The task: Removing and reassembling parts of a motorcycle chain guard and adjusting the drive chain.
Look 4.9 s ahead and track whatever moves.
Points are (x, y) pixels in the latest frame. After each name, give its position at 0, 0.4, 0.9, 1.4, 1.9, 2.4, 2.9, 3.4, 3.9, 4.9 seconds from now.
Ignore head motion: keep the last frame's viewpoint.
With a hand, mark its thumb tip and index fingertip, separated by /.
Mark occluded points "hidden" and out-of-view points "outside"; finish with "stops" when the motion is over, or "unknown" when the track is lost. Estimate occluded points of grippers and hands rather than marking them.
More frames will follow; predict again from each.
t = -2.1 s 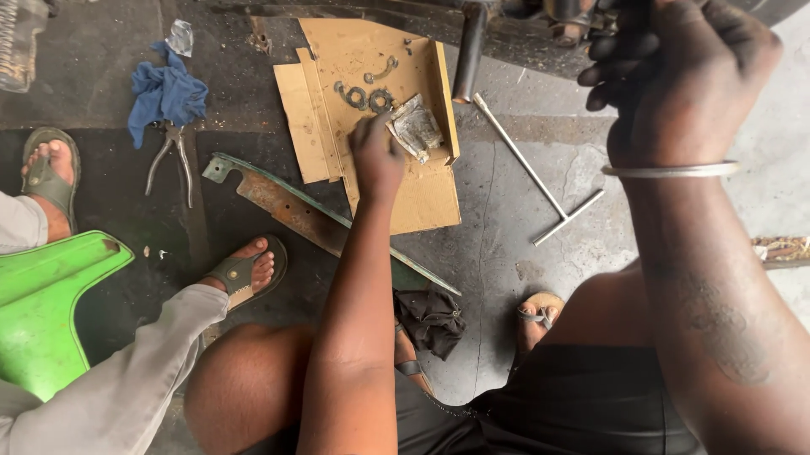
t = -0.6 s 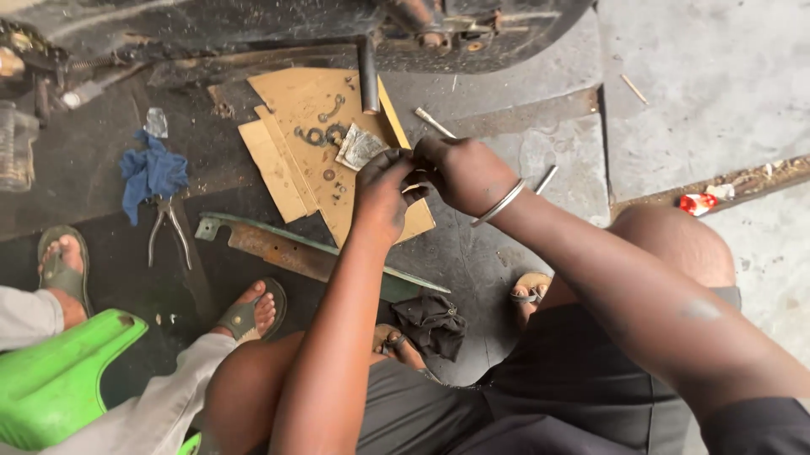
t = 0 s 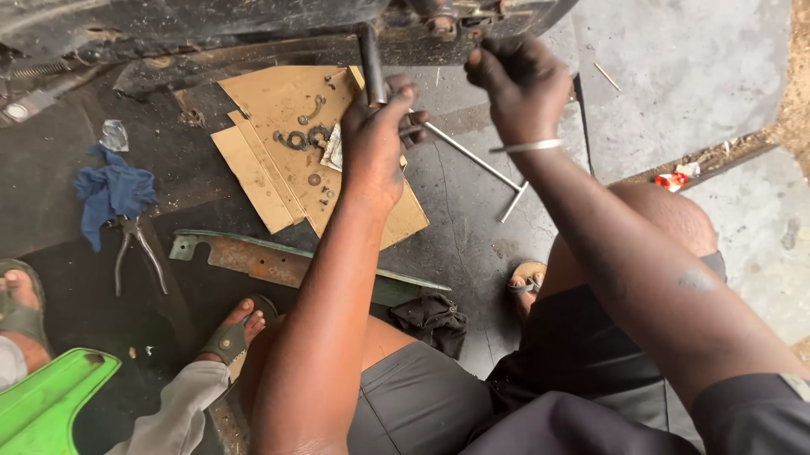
black lower chain guard half: (323, 53) (312, 67) (329, 72) (334, 69) (338, 63) (343, 62) (344, 63) (340, 58) (341, 58) (334, 61)
left hand: (411, 92)/(413, 87) (396, 78)/(386, 84) (397, 81)/(378, 77) (394, 77)/(378, 73) (330, 73)/(378, 79) (213, 76)/(232, 68) (213, 85)/(247, 84) (194, 84)/(233, 99) (189, 86)/(221, 98) (193, 85)/(218, 95)
right hand: (476, 53)/(478, 50) (476, 52)/(482, 56) (479, 53)/(483, 61) (487, 47)/(482, 58) (480, 47)/(478, 55) (482, 47)/(481, 54) (480, 47)/(487, 51) (479, 35)/(478, 50) (475, 35)/(467, 49) (470, 35)/(462, 47)

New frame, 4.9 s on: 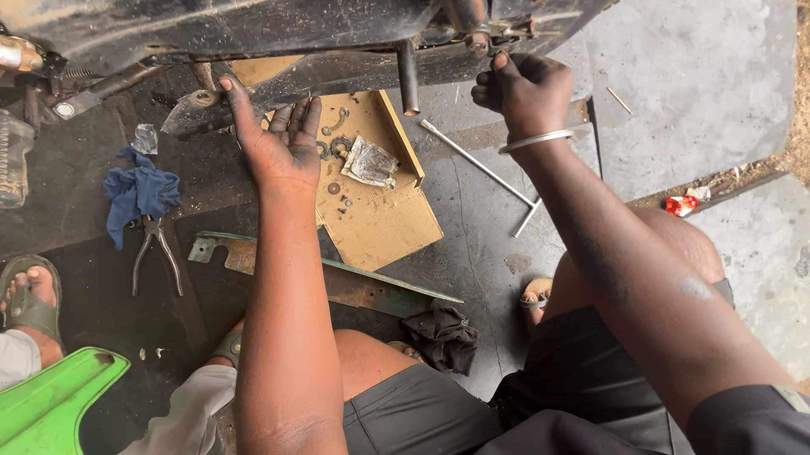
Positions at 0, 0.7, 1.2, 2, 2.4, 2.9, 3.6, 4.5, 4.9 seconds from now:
black cloth rag: (442, 337) (442, 337) (442, 337) (442, 337) (442, 337) (442, 337) (442, 337) (442, 337) (502, 343)
left hand: (227, 89)/(245, 101) (229, 89)/(245, 106) (228, 91)/(241, 105) (227, 94)/(243, 103) (229, 100)/(274, 122) (224, 100)/(236, 96) (229, 99)/(237, 116) (461, 275)/(459, 269) (471, 347)/(476, 337)

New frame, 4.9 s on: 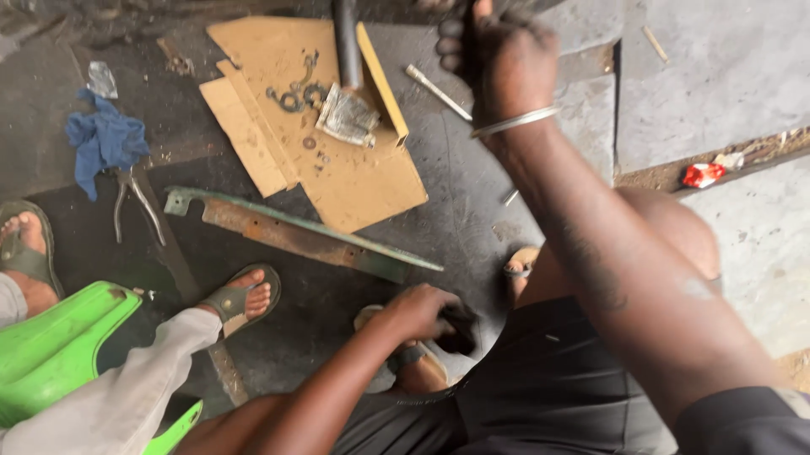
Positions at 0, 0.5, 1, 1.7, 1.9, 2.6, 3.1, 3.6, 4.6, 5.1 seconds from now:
black cloth rag: (456, 329) outside (520, 213) (360, 194) (440, 203) (407, 209) stops
black lower chain guard half: hidden outside outside outside outside (261, 34) (291, 57) (293, 53) (274, 43) (268, 44)
left hand: (440, 320)/(446, 310) (717, 294)/(700, 254) (552, 151)/(519, 157) (394, 159)/(363, 156) (412, 182)/(376, 174) (251, 180)/(269, 177) (132, 130)/(188, 82) (86, 108)/(128, 85) (93, 90)/(124, 62) (94, 88)/(122, 64)
right hand: outside/(464, 13) (360, 167)/(375, 151) (373, 150)/(380, 142) (378, 160)/(354, 131) (405, 72)/(399, 73) (425, 35)/(416, 46) (418, 45)/(409, 58) (404, 52)/(399, 66) (432, 33)/(404, 47) (426, 31)/(407, 43)

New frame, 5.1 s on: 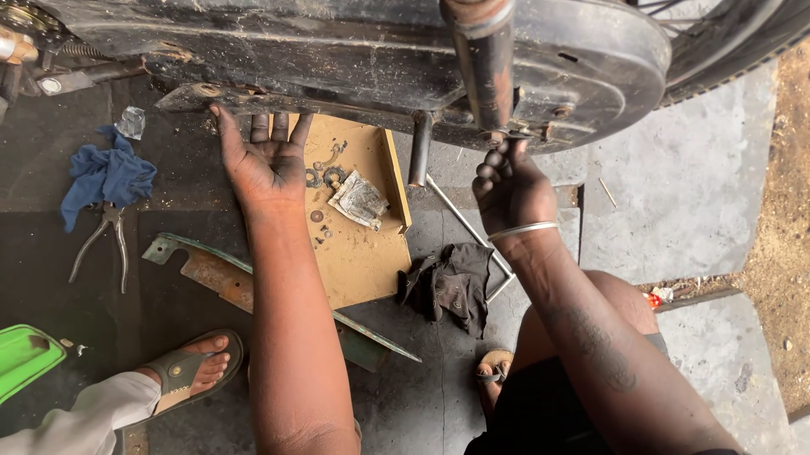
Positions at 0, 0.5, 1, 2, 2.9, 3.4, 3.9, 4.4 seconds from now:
black lower chain guard half: (380, 116) (382, 120) (364, 131) (379, 125) stops
left hand: (214, 113)/(234, 98) (217, 113)/(242, 103) (244, 132)/(253, 123) (323, 223)/(320, 217) (325, 221)/(322, 215) (349, 211)/(333, 204) (349, 226)/(348, 221) (378, 217)/(373, 213)
right hand: (523, 142)/(505, 147) (526, 145)/(504, 147) (525, 139)/(509, 142) (483, 143)/(445, 172) (399, 211)/(412, 207) (402, 225)/(413, 216) (409, 177)/(409, 176) (395, 188)/(397, 187)

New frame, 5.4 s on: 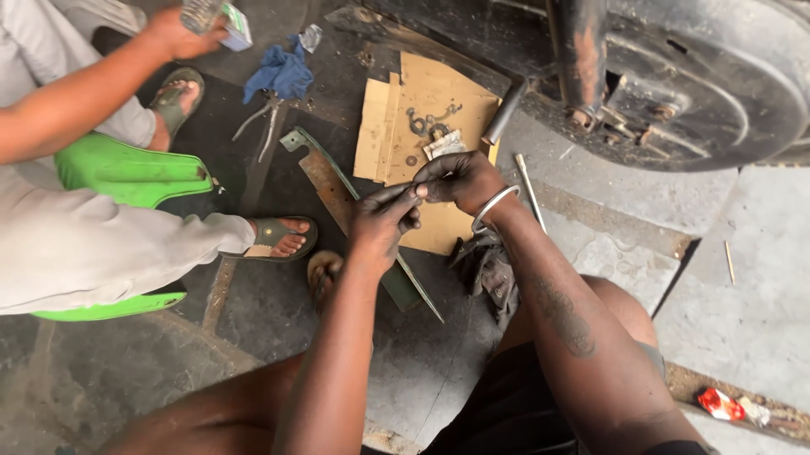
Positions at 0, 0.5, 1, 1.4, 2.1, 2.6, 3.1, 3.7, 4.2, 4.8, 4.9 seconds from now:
black lower chain guard half: (487, 76) (487, 76) (487, 76) (487, 76) (445, 28) (427, 25) (429, 25) (444, 43) (454, 50) (462, 54) (462, 54)
small metal bolt: (419, 188) (429, 164) (442, 162) (467, 146) (404, 99) outside outside outside outside outside outside
left hand: (414, 192)/(418, 187) (420, 173)/(425, 160) (433, 163)/(435, 156) (457, 136)/(457, 132) outside outside outside outside stops
right hand: (422, 189)/(422, 181) (436, 162)/(436, 158) (449, 162)/(443, 151) (467, 141)/(466, 134) (400, 102)/(410, 96) outside outside outside outside outside outside

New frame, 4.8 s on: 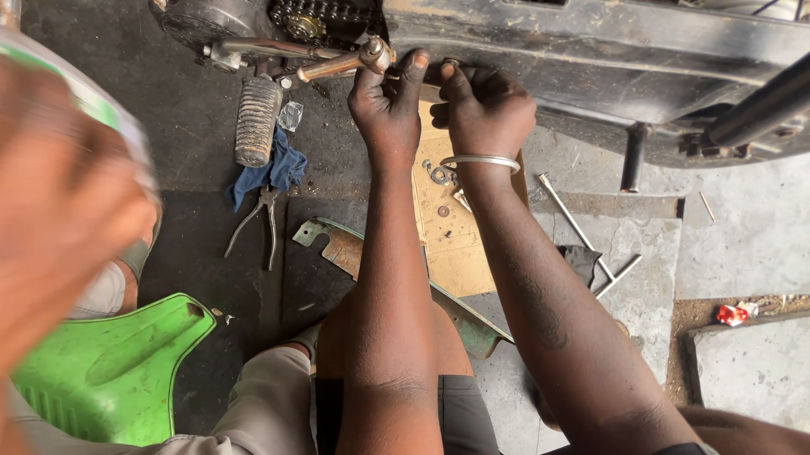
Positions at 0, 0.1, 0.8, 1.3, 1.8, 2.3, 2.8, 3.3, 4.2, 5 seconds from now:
black lower chain guard half: (595, 134) (596, 134) (600, 125) (632, 113) (643, 114) (651, 114) (651, 121) (593, 105) stops
small metal bolt: (451, 63) (448, 62) (453, 60) (459, 60) (464, 60) (453, 53) (443, 45) (432, 37) (435, 34) (432, 43)
left hand: (421, 59)/(411, 54) (421, 60)/(410, 54) (432, 64)/(415, 52) (433, 59)/(415, 40) (444, 58)/(434, 42) (449, 52)/(436, 48) (451, 56)/(440, 41) (412, 46)/(388, 56) (437, 40)/(429, 32) (438, 50)/(427, 40)
right hand: (448, 63)/(447, 76) (447, 63)/(445, 77) (453, 57)/(446, 71) (465, 44)/(453, 62) (464, 52)/(454, 74) (478, 49)/(458, 70) (486, 46)/(471, 64) (460, 156)/(460, 172) (442, 195)/(437, 194) (443, 207)/(439, 199)

